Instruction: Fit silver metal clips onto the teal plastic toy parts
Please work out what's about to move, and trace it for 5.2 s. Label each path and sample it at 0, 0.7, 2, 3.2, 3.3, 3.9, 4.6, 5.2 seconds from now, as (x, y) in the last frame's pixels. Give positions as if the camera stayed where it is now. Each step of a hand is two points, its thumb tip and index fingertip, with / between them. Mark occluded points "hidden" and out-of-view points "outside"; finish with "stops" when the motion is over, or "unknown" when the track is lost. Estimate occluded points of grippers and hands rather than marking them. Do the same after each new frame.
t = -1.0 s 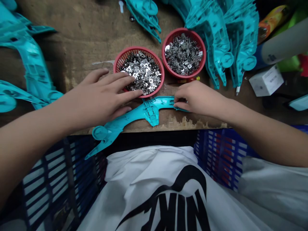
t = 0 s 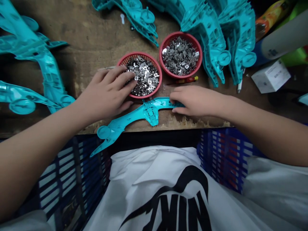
small red and yellow screwdriver: (188, 80) (188, 80) hidden hidden (177, 86) hidden hidden hidden
left hand: (135, 108)/(138, 84) (132, 99)/(138, 85) (145, 125)/(156, 120) (137, 118)/(152, 123) (138, 121)/(152, 123) (144, 124)/(152, 115) (143, 121)/(148, 116) (144, 123)/(147, 117)
right hand: (174, 109)/(173, 107) (173, 110)/(173, 106) (174, 91)/(170, 98) unknown

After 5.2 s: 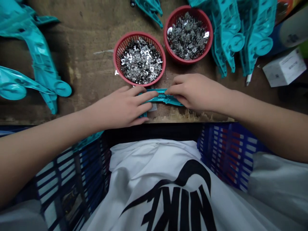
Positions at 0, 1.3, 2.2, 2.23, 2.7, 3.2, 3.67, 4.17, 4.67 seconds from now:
left hand: (144, 114)/(147, 109) (146, 115)/(152, 107) (153, 111)/(160, 96) (153, 111)/(160, 96) (153, 110)/(159, 95) (152, 110)/(159, 96) (151, 110)/(159, 102) (152, 109)/(159, 96) (150, 111)/(157, 102)
right hand: (172, 95)/(168, 97) (171, 96)/(169, 99) (170, 98)/(168, 97) (170, 98)/(168, 97) (169, 96)/(170, 98) (171, 101)/(165, 96) (174, 97)/(172, 99) (172, 97)/(164, 90) unknown

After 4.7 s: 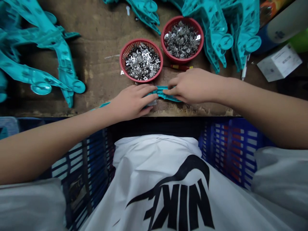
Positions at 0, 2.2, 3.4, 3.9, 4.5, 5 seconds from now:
teal plastic toy part: (149, 95) outside outside stops
teal plastic toy part: (54, 39) (54, 39) outside (131, 57) (154, 101) (147, 94)
left hand: (150, 106)/(157, 98) (140, 118)/(148, 115) (155, 111)/(155, 104) (159, 136)/(158, 137) (145, 111)/(157, 113) (141, 102)/(148, 103)

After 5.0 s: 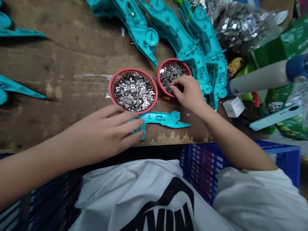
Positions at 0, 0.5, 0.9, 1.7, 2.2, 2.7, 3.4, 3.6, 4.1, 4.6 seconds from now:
small silver metal clip: hidden hidden hidden hidden (176, 81) (167, 101) (163, 115) (163, 115) (158, 116) hidden
left hand: (129, 134)/(137, 133) (125, 115)/(132, 106) (128, 114)/(135, 105) (127, 109)/(130, 103) (128, 112)/(132, 102) (128, 110)/(132, 101) (127, 112)/(132, 97) (127, 110)/(133, 95) (131, 112)/(134, 105) (129, 104)/(132, 101)
right hand: (169, 86)/(169, 88) (176, 85)/(180, 86) (172, 90)/(164, 84) (172, 84)/(167, 85) (176, 81)/(171, 82) (169, 102)/(160, 99) (168, 114)/(163, 118) (166, 115)/(161, 117) (162, 116)/(158, 118) (159, 118)/(159, 119)

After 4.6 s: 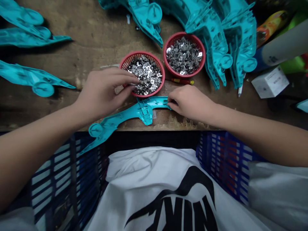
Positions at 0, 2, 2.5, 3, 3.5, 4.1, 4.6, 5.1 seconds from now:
small red and yellow screwdriver: (182, 81) (182, 81) (182, 81) (182, 81) (182, 81) (174, 83) hidden hidden
flat silver metal clip: (135, 84) (155, 123) (170, 99) hidden hidden hidden hidden hidden
right hand: (170, 103)/(170, 105) (153, 121)/(158, 126) (171, 97)/(171, 100) (167, 100)/(162, 102) (162, 109)/(158, 114) (183, 88)/(177, 91) (178, 91)/(178, 94) (167, 104)/(166, 104)

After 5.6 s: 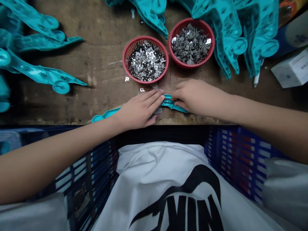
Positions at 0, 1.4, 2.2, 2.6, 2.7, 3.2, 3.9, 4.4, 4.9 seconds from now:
small red and yellow screwdriver: hidden hidden (182, 84) (195, 75) stops
right hand: (175, 99)/(174, 102) (177, 99)/(175, 103) (188, 85)/(183, 85) (176, 100)/(177, 101) (177, 100)/(178, 101) (181, 104)/(175, 102) (179, 104)/(179, 101) (177, 109)/(178, 98) (176, 111)/(172, 95)

